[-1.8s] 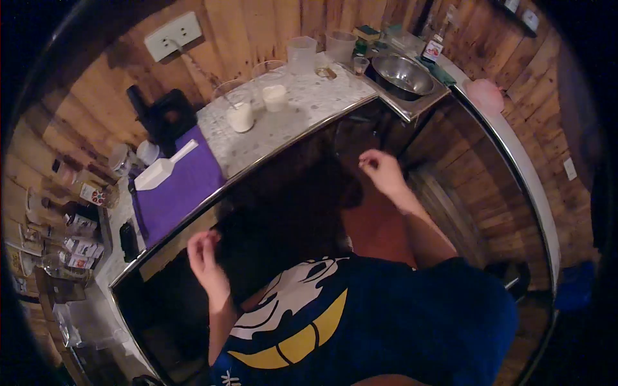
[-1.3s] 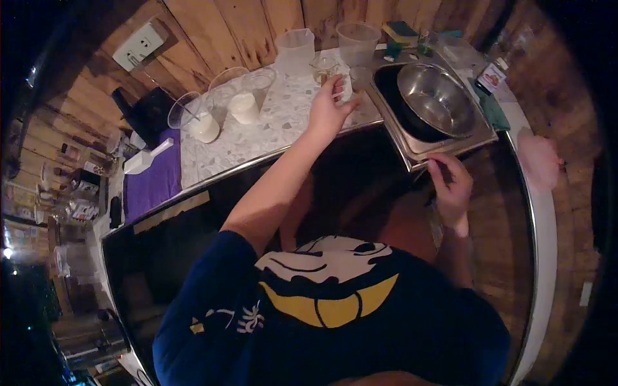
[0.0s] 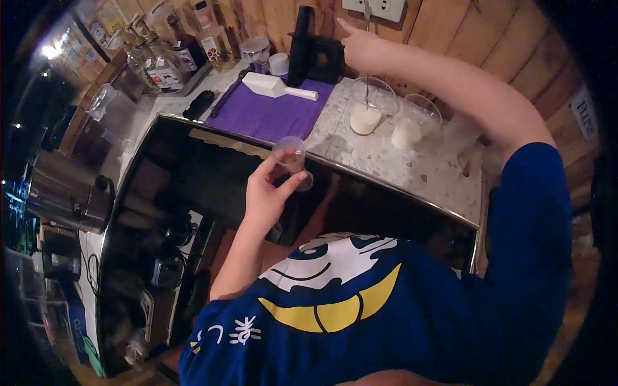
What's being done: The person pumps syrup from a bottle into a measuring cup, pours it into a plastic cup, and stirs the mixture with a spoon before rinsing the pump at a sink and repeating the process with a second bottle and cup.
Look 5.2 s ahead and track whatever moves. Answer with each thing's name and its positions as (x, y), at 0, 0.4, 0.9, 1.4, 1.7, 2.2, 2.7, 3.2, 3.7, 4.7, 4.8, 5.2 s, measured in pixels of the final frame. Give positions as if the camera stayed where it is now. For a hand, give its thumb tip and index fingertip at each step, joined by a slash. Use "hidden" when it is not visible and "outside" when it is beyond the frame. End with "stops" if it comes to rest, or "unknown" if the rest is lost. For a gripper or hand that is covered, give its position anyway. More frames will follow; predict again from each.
clear plastic measuring cup: (293, 162) (303, 132) (321, 89) (338, 72) (347, 69) (358, 73) (368, 70) (374, 73) (366, 75) stops
long metal bar spoon: (367, 60) (421, 80) (425, 136) (431, 138) (436, 136) (430, 140) (424, 135) (419, 125) (415, 125) (410, 125) (415, 128) (420, 125)
left hand: (306, 175)/(296, 151) (310, 146)/(305, 121) (332, 105)/(330, 83) (341, 85)/(341, 66) (343, 78)/(351, 58) (349, 69)/(368, 60) (360, 66)/(384, 60) (365, 66)/(392, 63) (357, 66)/(383, 66) (352, 67)/(376, 64) stops
right hand: (363, 64)/(365, 63) (434, 73)/(441, 75) (435, 151)/(436, 148) (438, 152)/(439, 148) (443, 153)/(445, 150) (437, 161)/(439, 154) (430, 158)/(431, 140) (424, 145)/(422, 123) (422, 145)/(418, 125) (417, 143)/(413, 125) (423, 145)/(418, 128) (425, 143)/(421, 126)

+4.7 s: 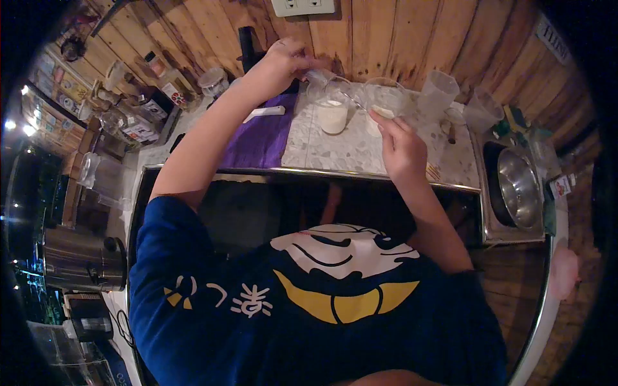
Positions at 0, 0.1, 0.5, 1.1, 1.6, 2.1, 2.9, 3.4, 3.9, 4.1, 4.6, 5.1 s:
clear plastic measuring cup: (317, 77) (315, 74) (319, 73) (318, 69) (318, 68) (316, 68) (317, 71) (318, 68) (317, 65) (294, 82) (293, 158) (296, 155)
long metal bar spoon: (372, 113) (377, 114) (381, 111) (383, 114) (393, 115) (395, 117) (396, 112) (407, 120) (413, 104) (371, 78) (312, 58) (312, 59)
left hand: (300, 74)/(321, 63) (298, 73)/(320, 62) (299, 72)/(323, 60) (299, 66)/(323, 56) (296, 64)/(316, 54) (296, 64)/(316, 54) (294, 61)/(319, 56) (293, 64)/(321, 56) (301, 72)/(315, 52) (295, 104)/(294, 76) (300, 176)/(295, 151) (301, 171)/(297, 145)
right hand: (385, 128)/(376, 112) (391, 129)/(381, 113) (392, 126)/(383, 110) (395, 129)/(387, 114) (406, 132)/(396, 114) (406, 130)/(395, 113) (407, 127)/(395, 111) (417, 132)/(406, 115) (418, 110)/(402, 95) (378, 80)/(373, 78) (315, 73)/(322, 73) (321, 83)/(318, 83)

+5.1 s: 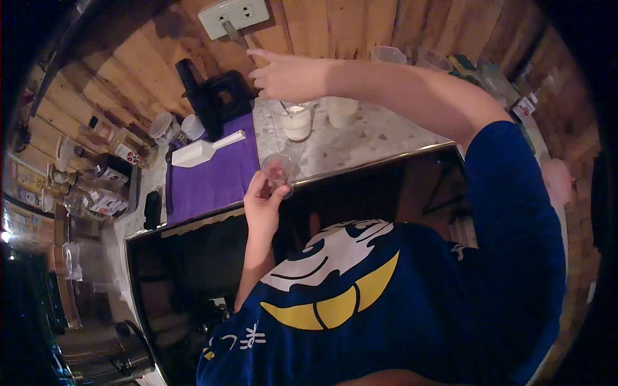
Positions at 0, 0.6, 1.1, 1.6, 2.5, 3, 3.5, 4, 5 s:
clear plastic measuring cup: (278, 173) (286, 167) (337, 148) (439, 121) (422, 112) stops
long metal bar spoon: (263, 71) (273, 79) (276, 59) stops
left hand: (287, 187)/(274, 162) (296, 178)/(282, 153) (345, 161)/(334, 137) (439, 127)/(431, 110) (549, 83)/(547, 76) (541, 73)/(539, 71) (542, 73)/(541, 72) (541, 73)/(539, 68) (548, 93)/(537, 72)
right hand: (278, 93)/(275, 94) (293, 106)/(291, 103) (474, 114)/(471, 99) (537, 140)/(536, 133) (551, 84)/(555, 82) (551, 86)/(551, 86) (552, 86)/(552, 86) (554, 87)/(555, 85) (567, 77)/(566, 76)

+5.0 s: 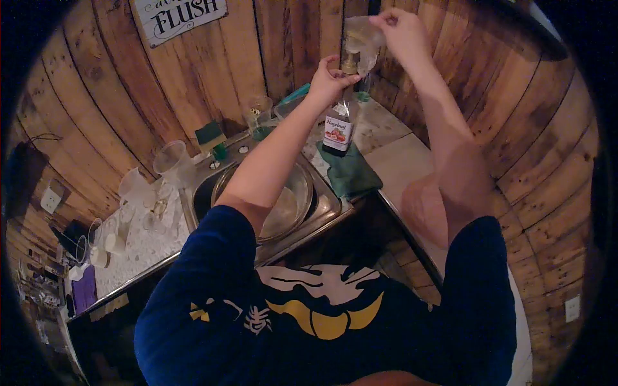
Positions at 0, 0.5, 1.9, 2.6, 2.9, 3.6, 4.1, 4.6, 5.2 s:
clear plastic measuring cup: (154, 224) (154, 224) (154, 224) (154, 224) (154, 224) (154, 224) (171, 197) (353, 86) (358, 76)
small clear plastic bag: (363, 41) (374, 12) outside outside hidden hidden hidden hidden hidden
left hand: (360, 80)/(336, 59) (359, 80)/(341, 70) outside outside outside (153, 262)/(137, 248) (184, 201)/(178, 197) (357, 104)/(349, 96) (367, 92)/(351, 83)
right hand: (376, 20)/(379, 20) outside outside (169, 380)/(167, 374) (178, 380)/(178, 373) (237, 326)/(238, 309) (391, 11)/(387, 9) (317, 31)/(319, 42) (321, 37)/(322, 48)

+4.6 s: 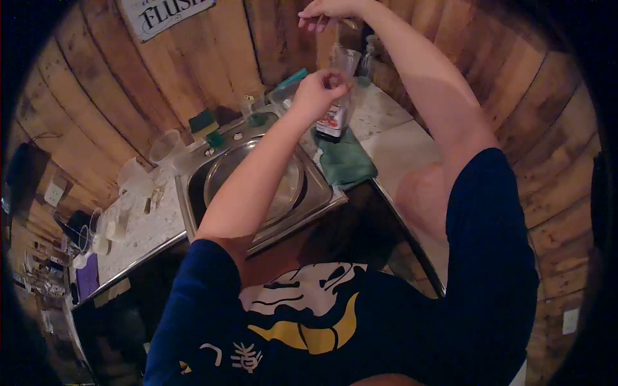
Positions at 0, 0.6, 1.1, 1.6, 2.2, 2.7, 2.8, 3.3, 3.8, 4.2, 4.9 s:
gold syrup bottle pump: (346, 23) (343, 28) (341, 36) (339, 43) (335, 48) (337, 49) (337, 48) (339, 34) (341, 29) (342, 25) (337, 38)
left hand: (346, 88)/(339, 80) (356, 75)/(340, 66) (354, 79)/(341, 69) (350, 84)/(336, 73) (348, 88)/(330, 77) (347, 88)/(331, 75) (345, 89)/(332, 79) (344, 79)/(332, 72) stops
right hand: (301, 14)/(305, 25) (307, 20)/(310, 31) (311, 27)/(313, 37) (311, 35)/(311, 44) (312, 41)/(313, 51) (314, 45)/(314, 52) (313, 42)/(313, 51) (313, 30)/(315, 39) (307, 13)/(313, 23) (303, 21)/(311, 30) (306, 31)/(307, 39)

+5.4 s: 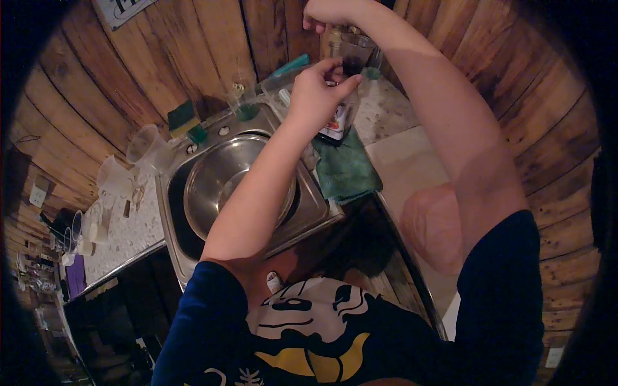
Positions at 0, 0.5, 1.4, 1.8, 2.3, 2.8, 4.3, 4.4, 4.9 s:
clear plastic measuring cup: (354, 59) (354, 63) (354, 50) (356, 46) (361, 44) (360, 47) (353, 60) stops
gold syrup bottle pump: (346, 29) (347, 36) (349, 1) (349, 1) (353, 2) (355, 10) (345, 35) stops
left hand: (358, 81)/(341, 68) (360, 84)/(343, 72) (358, 72)/(338, 57) (361, 70)/(342, 57) (366, 68)/(351, 58) (365, 69)/(351, 58) (357, 84)/(342, 71) stops
right hand: (309, 20)/(312, 28) (312, 27)/(315, 35) outside outside outside/(309, 1) outside/(308, 12) (301, 17)/(304, 32) stops

